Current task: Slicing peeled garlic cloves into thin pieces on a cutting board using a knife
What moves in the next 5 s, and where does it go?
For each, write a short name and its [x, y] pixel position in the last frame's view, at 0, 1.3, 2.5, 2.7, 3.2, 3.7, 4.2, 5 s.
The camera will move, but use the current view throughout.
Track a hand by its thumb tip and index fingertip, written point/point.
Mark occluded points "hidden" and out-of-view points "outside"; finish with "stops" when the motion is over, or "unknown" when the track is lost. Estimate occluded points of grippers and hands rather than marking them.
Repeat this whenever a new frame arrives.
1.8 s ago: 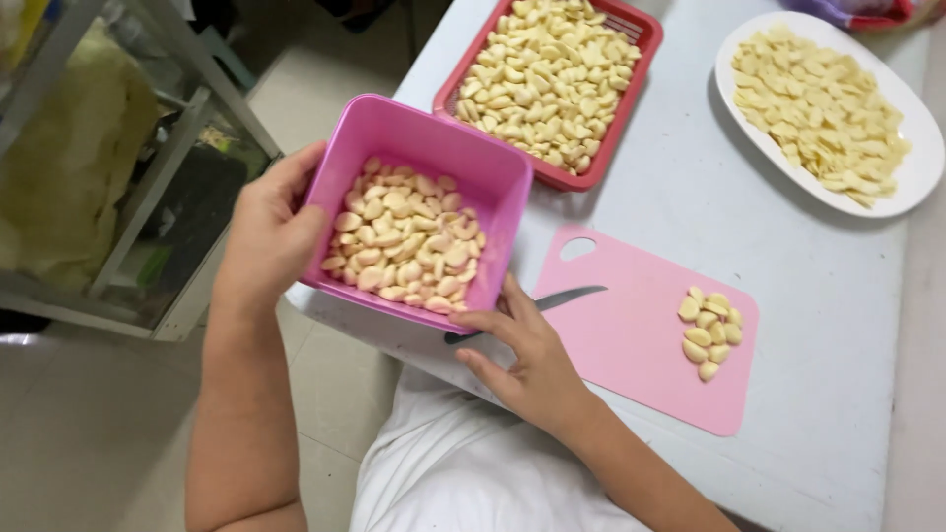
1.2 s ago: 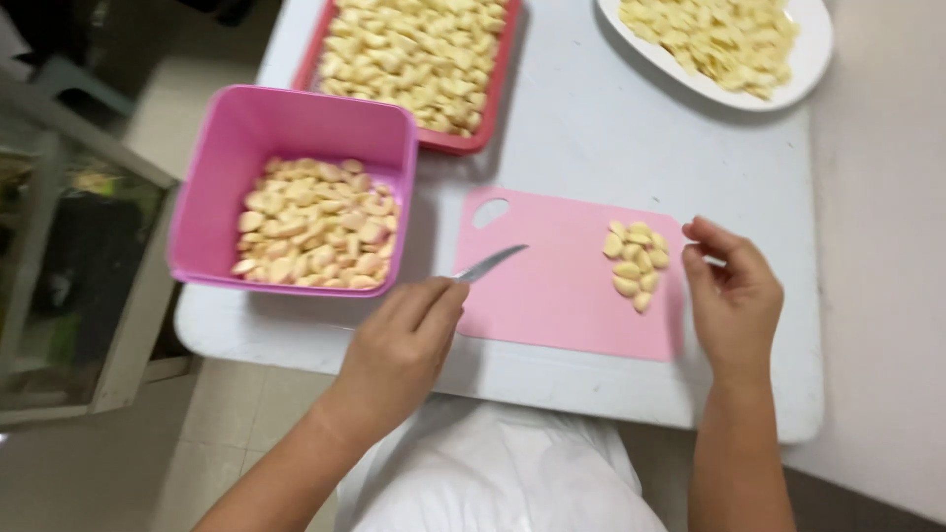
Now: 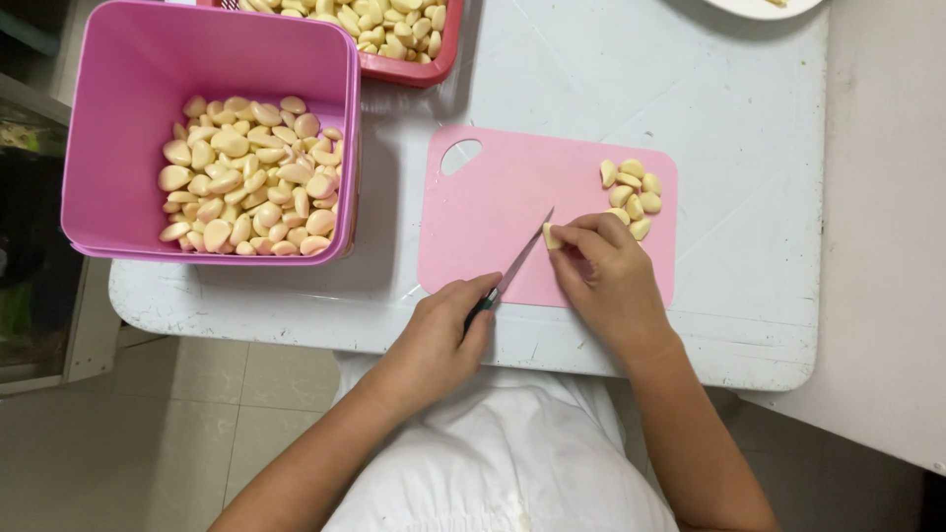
small black-handled knife: [504, 281] [515, 264] [521, 258] [522, 259] [525, 251] [529, 234] [532, 231] [530, 238]
peeled garlic clove: [551, 235] [541, 231] [546, 234] [549, 233] [553, 225] [564, 207] stops
left hand: [485, 312]/[499, 273] [478, 313]/[501, 270] [483, 310]/[512, 259] [479, 314]/[510, 263] [486, 303]/[514, 254] [491, 288]/[519, 241] [496, 278]/[521, 234] [490, 288]/[520, 237]
right hand: [555, 253]/[554, 234] [539, 240]/[551, 227] [543, 242]/[555, 229] [545, 242]/[556, 230] [551, 235]/[562, 223] [560, 216]/[571, 203] stops

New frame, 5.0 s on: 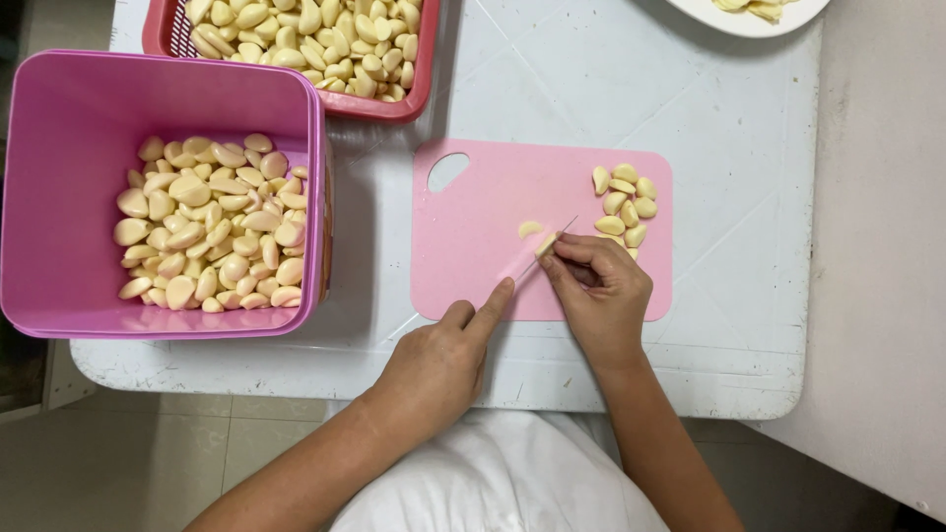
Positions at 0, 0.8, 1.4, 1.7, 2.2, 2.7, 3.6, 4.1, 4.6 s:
left hand: [474, 339]/[505, 284] [481, 327]/[510, 275] [478, 323]/[506, 271] [481, 324]/[508, 272] [478, 330]/[505, 281] [488, 319]/[512, 273] [474, 332]/[499, 283] [469, 339]/[497, 288] [482, 325]/[507, 275]

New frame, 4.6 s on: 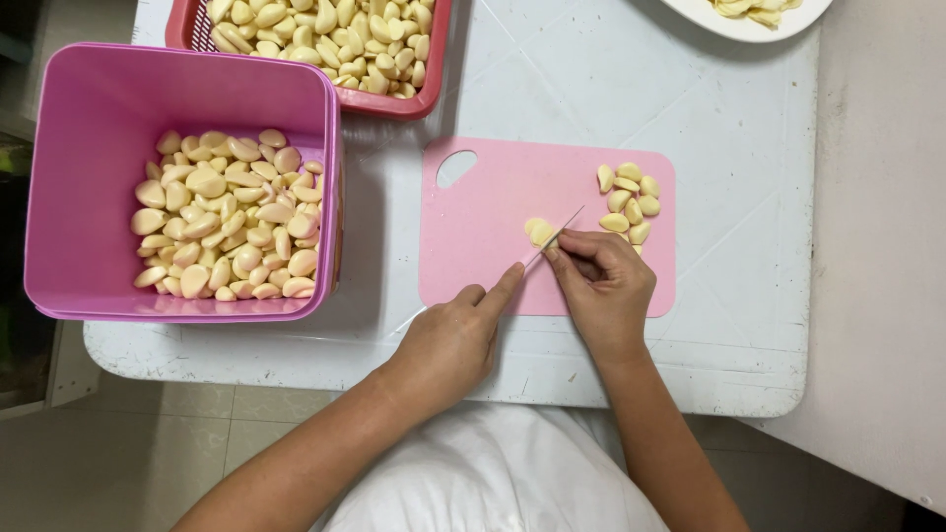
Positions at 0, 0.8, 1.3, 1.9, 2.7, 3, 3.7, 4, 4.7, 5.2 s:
small black-handled knife: [523, 267] [530, 258] [512, 281] [517, 276] [536, 253] [527, 263] [508, 286] [511, 285] [526, 266] [533, 259]
left hand: [488, 319]/[513, 271] [494, 313]/[524, 264] [474, 341]/[502, 289] [479, 332]/[506, 283] [502, 304]/[527, 258] [491, 316]/[518, 271] [468, 348]/[497, 291] [472, 346]/[501, 290] [491, 322]/[515, 273] [499, 311]/[520, 264]

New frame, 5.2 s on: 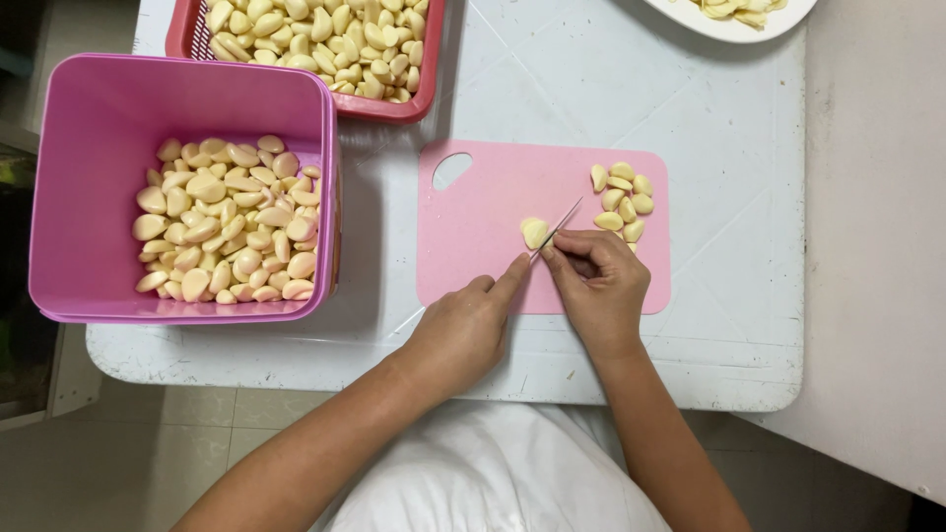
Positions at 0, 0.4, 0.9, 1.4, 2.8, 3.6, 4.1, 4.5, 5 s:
small black-handled knife: [529, 259] [521, 267] [510, 283] [511, 281] [526, 263] [511, 278] [515, 273] [521, 267] [531, 254]
left hand: [497, 310]/[517, 263] [485, 321]/[510, 272] [475, 339]/[499, 287] [474, 338]/[498, 288] [490, 317]/[516, 269] [472, 337]/[498, 285] [477, 327]/[503, 282] [487, 318]/[509, 273] [497, 303]/[521, 258]

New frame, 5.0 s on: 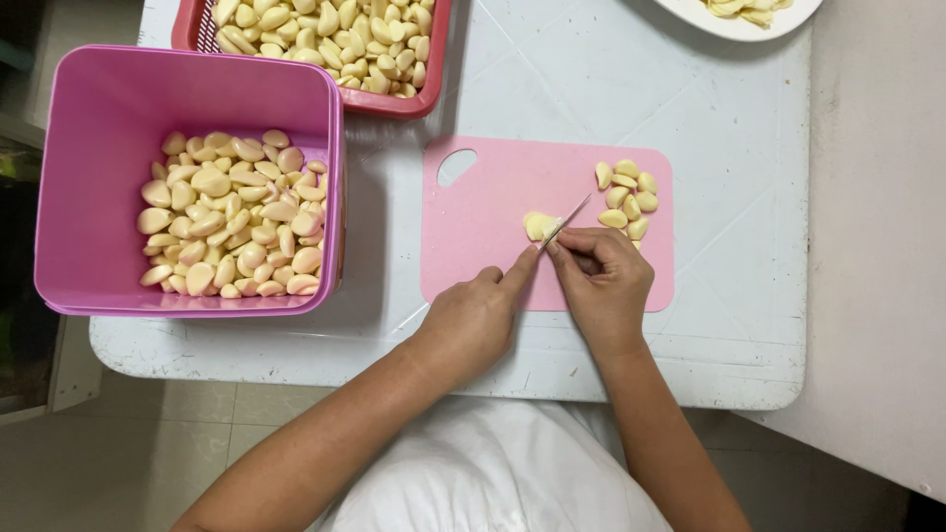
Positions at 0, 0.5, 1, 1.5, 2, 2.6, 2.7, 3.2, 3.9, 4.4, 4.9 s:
small black-handled knife: [535, 251] [522, 261] [506, 265] [507, 259] [504, 276] [511, 273] [513, 271] [514, 269] [516, 274] stops
peeled garlic clove: [603, 174] [603, 174] [603, 174] [603, 174] [596, 179] [556, 233] stops
left hand: [501, 300]/[526, 255] [481, 308]/[510, 265] [486, 292]/[507, 257] [498, 287]/[510, 251] [484, 289]/[505, 265] [488, 303]/[507, 267] [487, 310]/[506, 273] [485, 310]/[506, 276] [484, 321]/[506, 284] [482, 322]/[503, 287] [479, 330]/[504, 288]
right hand: [553, 243]/[563, 238] [547, 250]/[562, 235] [565, 240]/[575, 223] [547, 38]/outside [600, 204]/[594, 166] [557, 245]/[553, 237] [556, 248]/[552, 240] [556, 249]/[565, 232] stops

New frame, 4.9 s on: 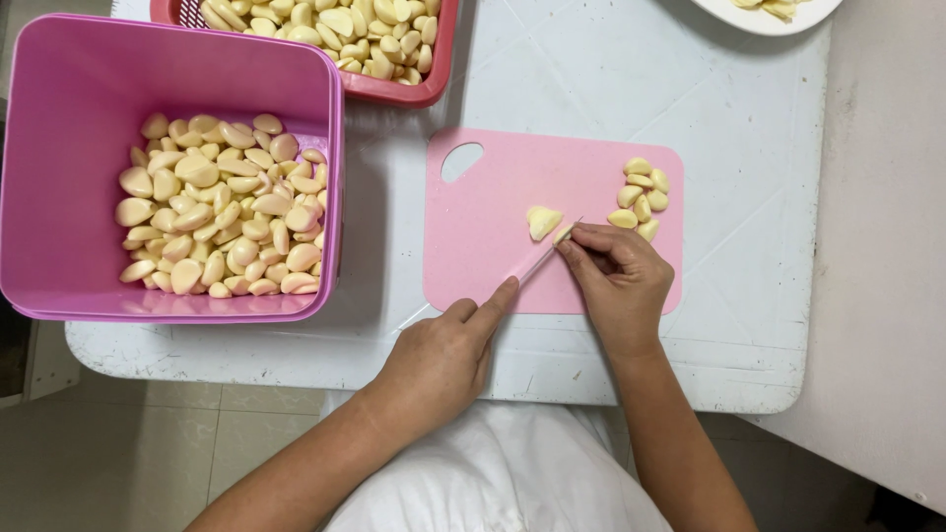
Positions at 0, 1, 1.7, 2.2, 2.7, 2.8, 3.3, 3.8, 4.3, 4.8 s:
small black-handled knife: [522, 278] [531, 263] [530, 267] [523, 278] [530, 269] [533, 266] [539, 257] [530, 276] [528, 274] [539, 261]
left hand: [483, 332]/[510, 288] [495, 319]/[520, 271] [492, 321]/[516, 272] [486, 336]/[511, 287] [495, 326]/[518, 276] [497, 322]/[519, 275] [503, 311]/[529, 262] [492, 330]/[515, 281] [493, 330]/[514, 283] [505, 316]/[527, 268]

